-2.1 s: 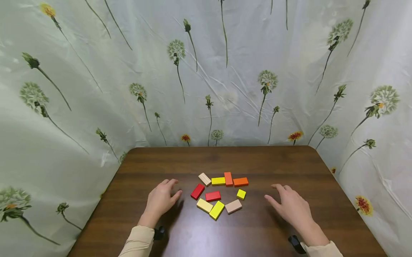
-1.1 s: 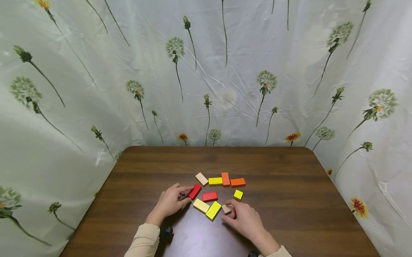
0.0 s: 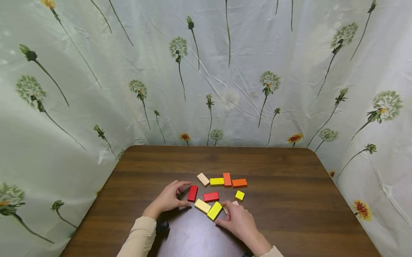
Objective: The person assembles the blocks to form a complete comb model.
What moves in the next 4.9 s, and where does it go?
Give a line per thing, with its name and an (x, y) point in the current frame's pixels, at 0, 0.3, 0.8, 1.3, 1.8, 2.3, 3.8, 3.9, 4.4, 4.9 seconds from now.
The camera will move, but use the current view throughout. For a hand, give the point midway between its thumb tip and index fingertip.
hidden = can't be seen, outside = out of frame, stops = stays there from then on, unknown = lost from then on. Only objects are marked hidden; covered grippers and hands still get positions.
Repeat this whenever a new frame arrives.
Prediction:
red rectangular block: (192, 193) (193, 193) (191, 194) (179, 182) (180, 176) (182, 174) stops
left hand: (189, 196) (191, 196) (189, 197) (177, 184) (177, 177) (179, 176) stops

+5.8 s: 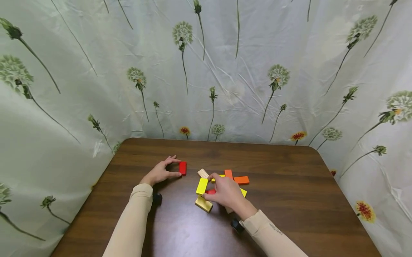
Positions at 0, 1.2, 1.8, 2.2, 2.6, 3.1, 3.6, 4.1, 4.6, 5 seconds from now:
yellow rectangular block: (202, 186) (188, 182) (186, 183) (184, 181) stops
right hand: (204, 190) (189, 184) (186, 185) (185, 183) (183, 183) (182, 182) (182, 182) (182, 182) (182, 181) (195, 176)

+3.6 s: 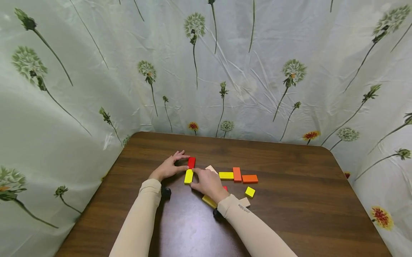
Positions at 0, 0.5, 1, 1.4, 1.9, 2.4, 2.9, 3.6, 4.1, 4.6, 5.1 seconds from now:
right hand: (189, 178) (190, 178) (190, 176) (203, 172) (231, 173) (249, 185) (249, 198) (245, 204) (246, 200) (244, 203) (244, 204)

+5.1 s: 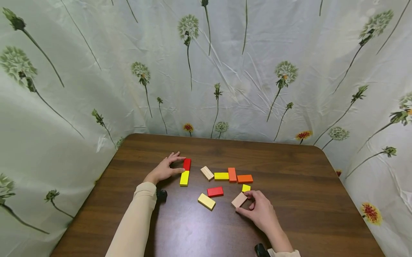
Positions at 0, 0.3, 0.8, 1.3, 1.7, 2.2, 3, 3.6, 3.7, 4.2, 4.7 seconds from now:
tan wooden block: (239, 200) (240, 200) (239, 198) (223, 193) (205, 190) (192, 191) (185, 193) stops
right hand: (239, 204) (239, 205) (239, 202) (223, 197) (205, 194) (191, 194) (183, 194) stops

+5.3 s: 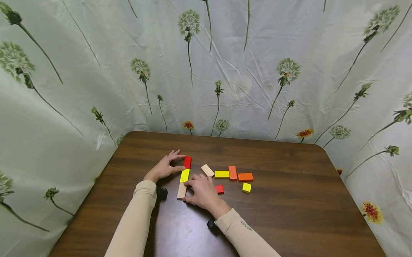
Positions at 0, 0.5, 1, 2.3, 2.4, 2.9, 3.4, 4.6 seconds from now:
right hand: (181, 194) (182, 192) (181, 193) (182, 192) (182, 191) (202, 180) (229, 179) (248, 188)

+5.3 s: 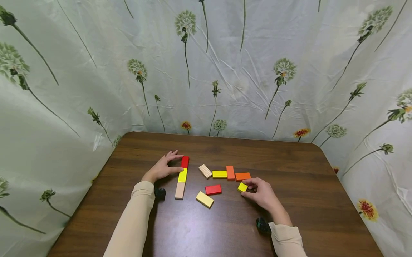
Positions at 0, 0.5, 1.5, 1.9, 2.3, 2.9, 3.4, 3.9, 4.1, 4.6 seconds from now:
small yellow square block: (243, 188) (242, 188) (203, 198) (188, 206) (181, 206) (178, 206) stops
right hand: (241, 190) (242, 191) (202, 202) (187, 209) (180, 210) (176, 209) (176, 207) stops

